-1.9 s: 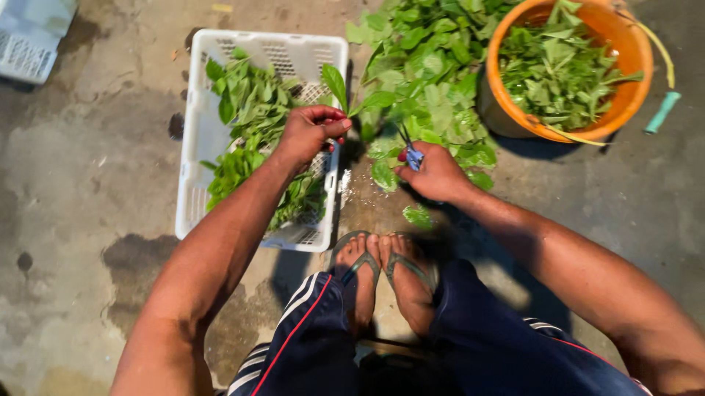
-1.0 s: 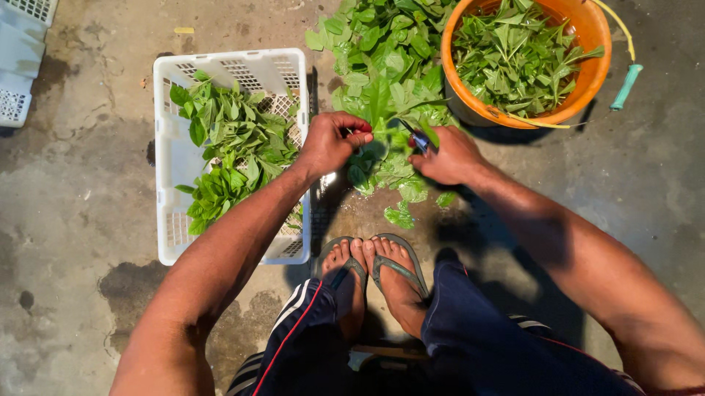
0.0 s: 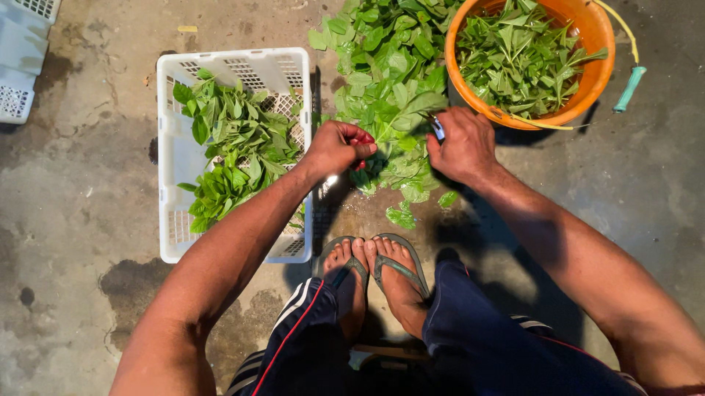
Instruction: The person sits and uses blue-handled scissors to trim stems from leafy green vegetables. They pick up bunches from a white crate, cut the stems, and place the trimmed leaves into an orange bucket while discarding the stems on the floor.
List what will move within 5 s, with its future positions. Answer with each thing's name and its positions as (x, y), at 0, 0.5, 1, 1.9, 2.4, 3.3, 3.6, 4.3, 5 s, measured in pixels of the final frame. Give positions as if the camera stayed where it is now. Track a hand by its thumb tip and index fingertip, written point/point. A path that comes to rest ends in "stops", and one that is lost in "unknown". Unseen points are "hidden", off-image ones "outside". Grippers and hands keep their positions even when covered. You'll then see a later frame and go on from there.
blue-handled scissors: (437, 129) (442, 139) (431, 135) (492, 110) (414, 132) (371, 158) (398, 141) (423, 133) (464, 107)
leafy green sprig: (394, 123) (384, 131) (378, 136) (363, 135) (214, 183) hidden hidden hidden hidden
leafy green sprig: hidden hidden hidden hidden hidden (317, 132) (364, 127) (385, 137) (400, 138)
left hand: (375, 148)/(372, 147) (365, 142)/(364, 140) (364, 148)/(362, 145) (353, 138)/(353, 135) (228, 194)/(220, 192) (294, 153)/(298, 148) (341, 141)/(344, 134) (359, 142)/(366, 142) (379, 144)/(387, 138)
right hand: (430, 138)/(437, 123) (424, 153)/(432, 135) (416, 149)/(423, 138) (467, 108)/(470, 108) (394, 135)/(393, 134) (368, 176)/(367, 153) (391, 160)/(394, 131) (420, 155)/(414, 124) (437, 118)/(440, 113)

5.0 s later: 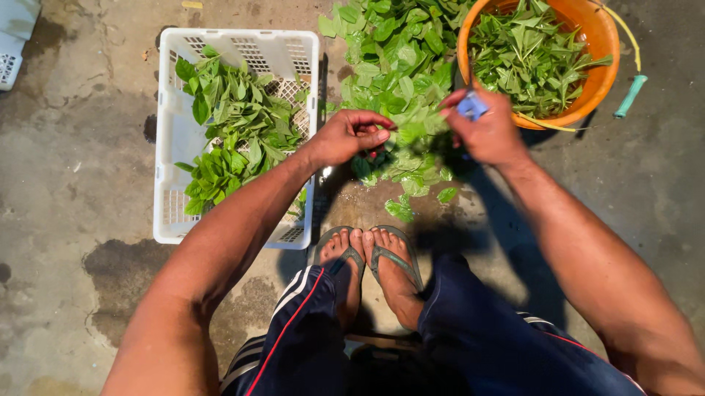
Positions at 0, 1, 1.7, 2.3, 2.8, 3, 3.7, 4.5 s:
blue-handled scissors: (471, 105) (373, 184) (365, 128) (371, 131) (370, 126) (395, 106) (419, 109) (406, 122)
leafy green sprig: (405, 132) (286, 128) (219, 169) hidden hidden hidden hidden hidden
leafy green sprig: hidden hidden hidden hidden (301, 101) (335, 79) (384, 78) (380, 77)
left hand: (384, 137)/(391, 132) (280, 132)/(281, 130) (250, 198)/(226, 180) (249, 192)/(246, 196) (290, 130)/(290, 124) (330, 104)/(332, 97) (369, 105)/(372, 105) (365, 102)/(365, 96)
right hand: (444, 115)/(447, 110) (370, 197)/(367, 191) (364, 142)/(367, 133) (368, 145)/(371, 139) (363, 143)/(364, 130) (388, 123)/(387, 103) (419, 118)/(416, 95) (397, 137)/(403, 122)

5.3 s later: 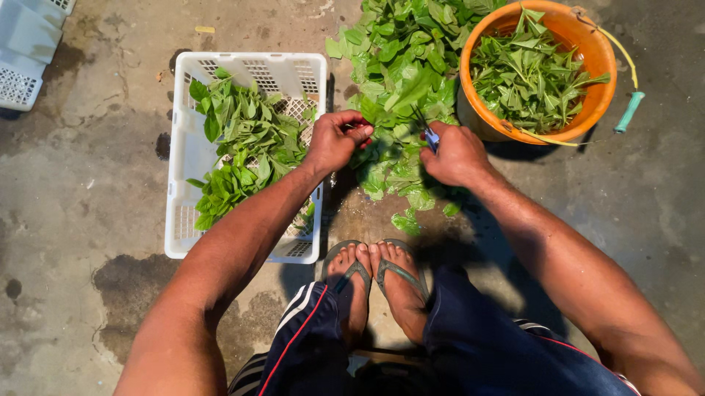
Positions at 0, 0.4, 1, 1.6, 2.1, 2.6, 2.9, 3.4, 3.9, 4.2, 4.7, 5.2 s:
blue-handled scissors: (431, 136) (425, 133) (430, 134) (417, 154) (438, 141) (509, 119) (445, 127) (423, 140) (409, 149) (401, 153) (409, 135) (429, 126)
leafy green sprig: (388, 110) (387, 119) (388, 125) (395, 147) (390, 154) (238, 174) hidden hidden hidden hidden hidden hidden
broad-leaved green sprig: hidden hidden hidden hidden hidden hidden hidden hidden (297, 119) (352, 82) (386, 91) (388, 90)
left hand: (371, 129)/(371, 125) (373, 135)/(374, 132) (369, 142)/(370, 136) (377, 156)/(381, 154) (379, 159)/(380, 156) (235, 185)/(225, 182) (248, 224)/(227, 217) (228, 217)/(221, 210) (265, 153)/(270, 152) (332, 125)/(339, 123) (366, 129)/(372, 127) (366, 132)/(370, 130)
right hand: (422, 151)/(429, 138) (419, 146)/(428, 137) (442, 145)/(439, 138) (423, 168)/(417, 148) (419, 148)/(419, 149) (505, 99)/(497, 106) (427, 117)/(424, 117) (403, 137)/(401, 138) (391, 156)/(391, 153) (387, 167)/(392, 157) (395, 153)/(403, 140) (414, 144)/(428, 134)

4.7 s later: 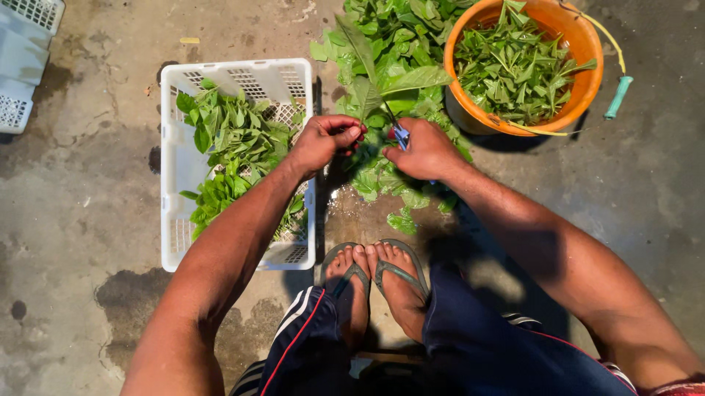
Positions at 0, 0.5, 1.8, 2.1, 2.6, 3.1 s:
blue-handled scissors: (401, 134) (420, 125) (410, 147) (416, 148) (428, 140) (394, 163)
broad-leaved green sprig: (376, 91) (378, 90) (379, 130) (382, 132) (387, 157) (250, 183)
left hand: (357, 131)/(363, 128) (358, 133)/(362, 131) (365, 157)/(370, 164) (365, 160)/(369, 168) (379, 167)/(387, 170) (245, 190)/(243, 188)
right hand: (387, 154)/(395, 140) (405, 143)/(419, 132) (408, 170)/(407, 147) (413, 169)/(413, 158) (404, 147)/(405, 144) (386, 175)/(386, 167)

